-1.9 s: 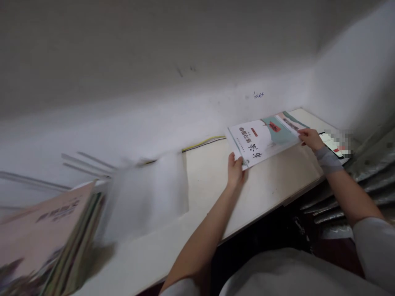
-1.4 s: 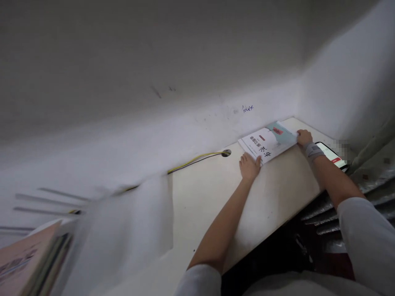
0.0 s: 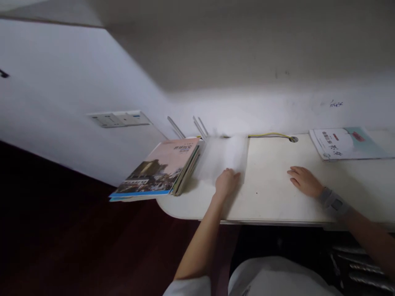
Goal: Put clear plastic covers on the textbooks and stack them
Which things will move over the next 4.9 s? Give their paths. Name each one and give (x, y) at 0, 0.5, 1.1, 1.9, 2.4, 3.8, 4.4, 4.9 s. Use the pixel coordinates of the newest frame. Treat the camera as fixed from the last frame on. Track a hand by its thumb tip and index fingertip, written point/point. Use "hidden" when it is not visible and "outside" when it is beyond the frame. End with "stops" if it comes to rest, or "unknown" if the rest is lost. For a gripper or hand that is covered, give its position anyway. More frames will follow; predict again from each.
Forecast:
pink world history book: (160, 168) (160, 168) (160, 168) (158, 168) (147, 166) (250, 180) stops
clear plastic book cover: (222, 160) (234, 164) (276, 185) (265, 183) stops
left hand: (237, 173)/(233, 175) (262, 166)/(263, 172) (225, 197)/(228, 192) (184, 167)/(175, 162) (161, 164)/(156, 161) (240, 195)/(225, 185) (245, 201)/(228, 191) (256, 202)/(244, 183)
right hand: (292, 178)/(287, 175) (273, 189)/(283, 167) (313, 209)/(299, 197) (289, 214)/(284, 196) (287, 214)/(284, 198) (277, 218)/(273, 199) (271, 223)/(268, 205) (271, 222)/(267, 205)

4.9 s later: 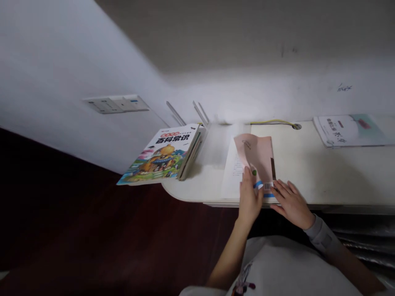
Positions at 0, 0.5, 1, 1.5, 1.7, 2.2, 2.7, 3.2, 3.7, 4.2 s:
pink world history book: (252, 166) (268, 168) (267, 163) (267, 164) (268, 164) (268, 164) (268, 164) (273, 164) (271, 163) (269, 164)
left hand: (258, 186)/(247, 167) (298, 186)/(308, 178) (293, 189)/(300, 186) (298, 190)/(304, 183) (299, 192)/(309, 185) (298, 192)/(308, 185) (299, 192)/(308, 185) (312, 190)/(316, 183) (310, 175)/(306, 175) (307, 163)/(302, 150)
right hand: (272, 204)/(269, 189) (314, 186)/(316, 171) (317, 183)/(313, 175) (314, 183)/(316, 177) (314, 183)/(314, 178) (322, 181)/(321, 181) (319, 181)/(318, 177) (322, 179)/(317, 177) (317, 182)/(318, 174) (315, 182)/(316, 174)

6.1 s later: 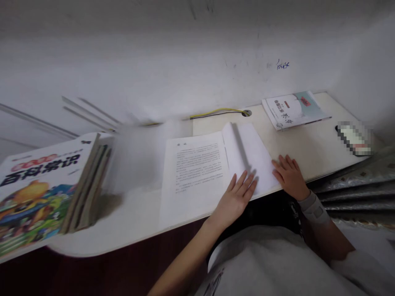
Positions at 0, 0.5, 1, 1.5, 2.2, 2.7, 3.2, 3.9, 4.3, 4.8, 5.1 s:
pink world history book: (225, 168) (226, 167) (227, 166) (229, 164) (234, 165) (235, 166) (236, 167) (218, 173) (256, 153) (261, 162) (261, 156)
clear plastic book cover: (228, 168) (229, 167) (229, 166) (231, 164) (234, 165) (235, 165) (238, 165) (198, 184) (215, 165) (197, 170) (216, 165)
left hand: (246, 194)/(256, 182) (247, 192)/(257, 180) (246, 192)/(260, 181) (251, 191)/(264, 181) (263, 190)/(272, 179) (266, 188)/(273, 178) (205, 179)/(203, 166) (176, 172)/(175, 177) (200, 155)/(199, 161) (176, 189)/(179, 182) (252, 189)/(242, 170)
right hand: (274, 172)/(272, 162) (274, 173)/(273, 162) (275, 171)/(275, 160) (274, 173)/(273, 162) (274, 173)/(273, 161) (273, 172)/(273, 161) (255, 180)/(251, 168) (220, 188)/(215, 170) (257, 147)/(255, 144) (280, 159)/(276, 154) (284, 153)/(283, 144)

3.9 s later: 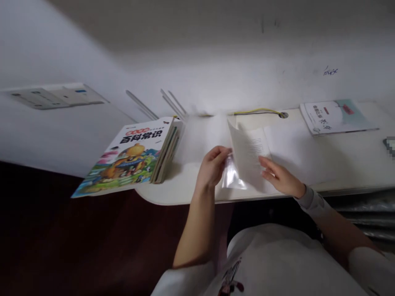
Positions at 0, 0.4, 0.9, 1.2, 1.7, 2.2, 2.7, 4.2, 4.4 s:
pink world history book: (259, 160) (296, 148) (293, 162) (293, 155) (292, 156) (292, 155) (287, 155) (283, 158) (282, 157)
clear plastic book cover: (238, 169) (258, 153) (237, 157) (252, 156) (252, 156) (252, 156) (252, 156) (244, 160) (243, 160)
left hand: (229, 152)/(226, 157) (257, 139)/(252, 145) (223, 167)/(225, 163) (282, 184)/(273, 165) (281, 190)/(273, 165) (288, 185)/(279, 168) (305, 166)/(299, 173) (236, 175)/(236, 164) (234, 173)/(234, 164)
right hand: (261, 172)/(255, 158) (300, 143)/(296, 141) (313, 161)/(309, 156) (317, 156)/(317, 148) (316, 158)/(315, 150) (321, 154)/(316, 142) (305, 161)/(303, 144) (249, 169)/(249, 158) (245, 171)/(249, 157)

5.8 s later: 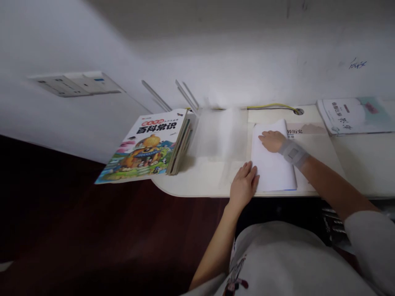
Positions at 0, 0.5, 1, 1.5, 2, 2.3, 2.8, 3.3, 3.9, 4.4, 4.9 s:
pink world history book: (293, 156) (292, 160) (290, 157) (289, 156) (286, 156) (286, 157) (284, 157) (284, 156) (282, 157) stops
left hand: (257, 177)/(257, 168) (257, 177)/(257, 169) (253, 176)/(255, 167) (282, 193)/(288, 186) (275, 193)/(280, 187) (274, 193)/(278, 190) (268, 192)/(273, 189) (272, 192)/(278, 187) (268, 192)/(274, 185) (269, 192)/(276, 184) (272, 192)/(278, 184)
right hand: (263, 142)/(260, 140) (262, 129)/(253, 127) (276, 126)/(278, 118) (273, 137)/(277, 126) (272, 146)/(271, 132) (272, 148)/(269, 135) (271, 146)/(270, 133) (270, 147)/(269, 135) (269, 146)/(270, 132) (268, 149)/(268, 134) (267, 150)/(268, 136)

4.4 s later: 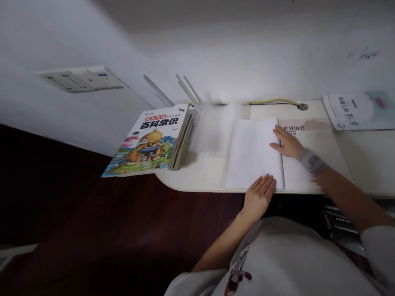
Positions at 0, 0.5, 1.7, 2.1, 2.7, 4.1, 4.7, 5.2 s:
pink world history book: (282, 154) (281, 154) (294, 155) (325, 147) (310, 154) (295, 159) (292, 155) (290, 156)
clear plastic book cover: (248, 153) (248, 153) (254, 142) (320, 140) (305, 154) (293, 156) (289, 154) (287, 155)
left hand: (269, 189)/(277, 181) (272, 189)/(279, 181) (243, 139)/(238, 127) (357, 132)/(355, 111) (303, 124)/(301, 113) (281, 135)/(278, 124) (281, 142)/(276, 133) (295, 145)/(295, 132)
right hand: (270, 145)/(270, 130) (269, 146)/(270, 132) (270, 161)/(269, 134) (374, 136)/(355, 130) (349, 156)/(349, 159) (304, 128)/(302, 129) (309, 147)/(308, 140) (290, 138)/(291, 131)

